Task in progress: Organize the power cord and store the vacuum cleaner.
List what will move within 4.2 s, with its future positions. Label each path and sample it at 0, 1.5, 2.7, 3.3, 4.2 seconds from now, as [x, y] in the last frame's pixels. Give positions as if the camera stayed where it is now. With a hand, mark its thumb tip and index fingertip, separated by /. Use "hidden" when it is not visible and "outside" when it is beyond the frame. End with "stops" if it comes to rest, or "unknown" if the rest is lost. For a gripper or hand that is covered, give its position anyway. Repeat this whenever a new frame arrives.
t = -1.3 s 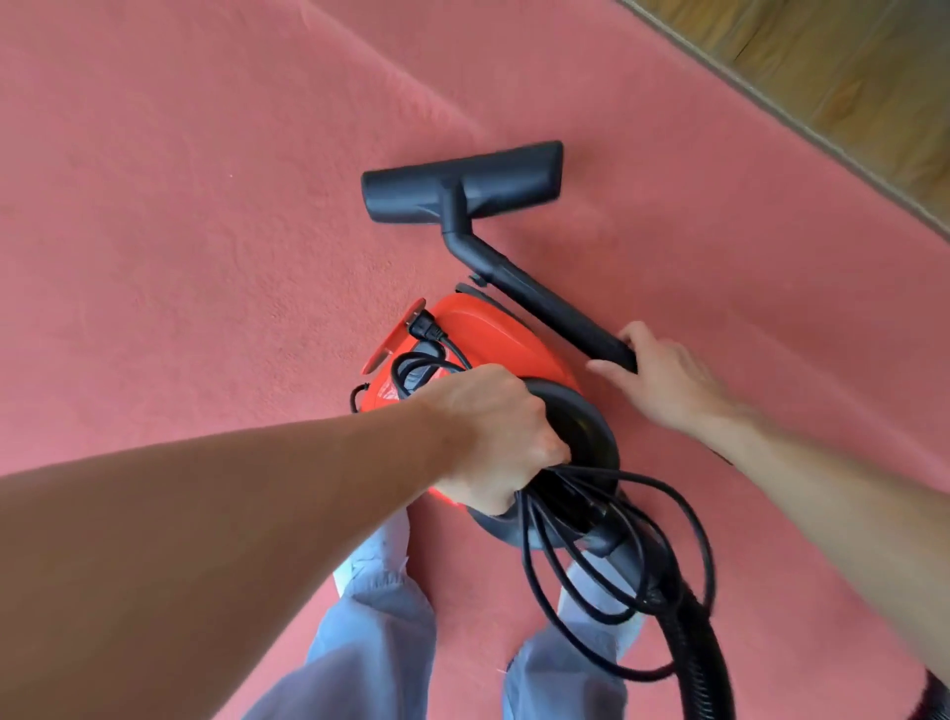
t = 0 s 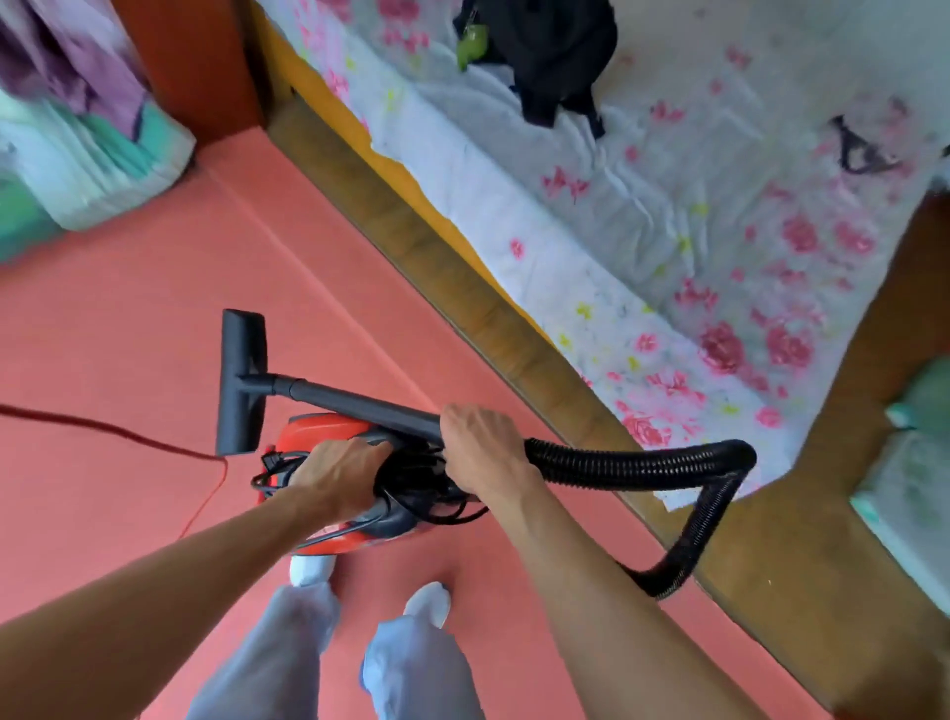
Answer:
red and black vacuum cleaner with hose and cord: [356, 482] [112, 185] outside [148, 77] [186, 115]
left hand: [377, 472]/[394, 445] [122, 172]/[141, 172] outside [176, 92]/[173, 95] [205, 138]/[178, 127]
right hand: [457, 437]/[451, 423] [178, 70]/[169, 55] outside [138, 12]/[129, 16] [164, 49]/[158, 55]

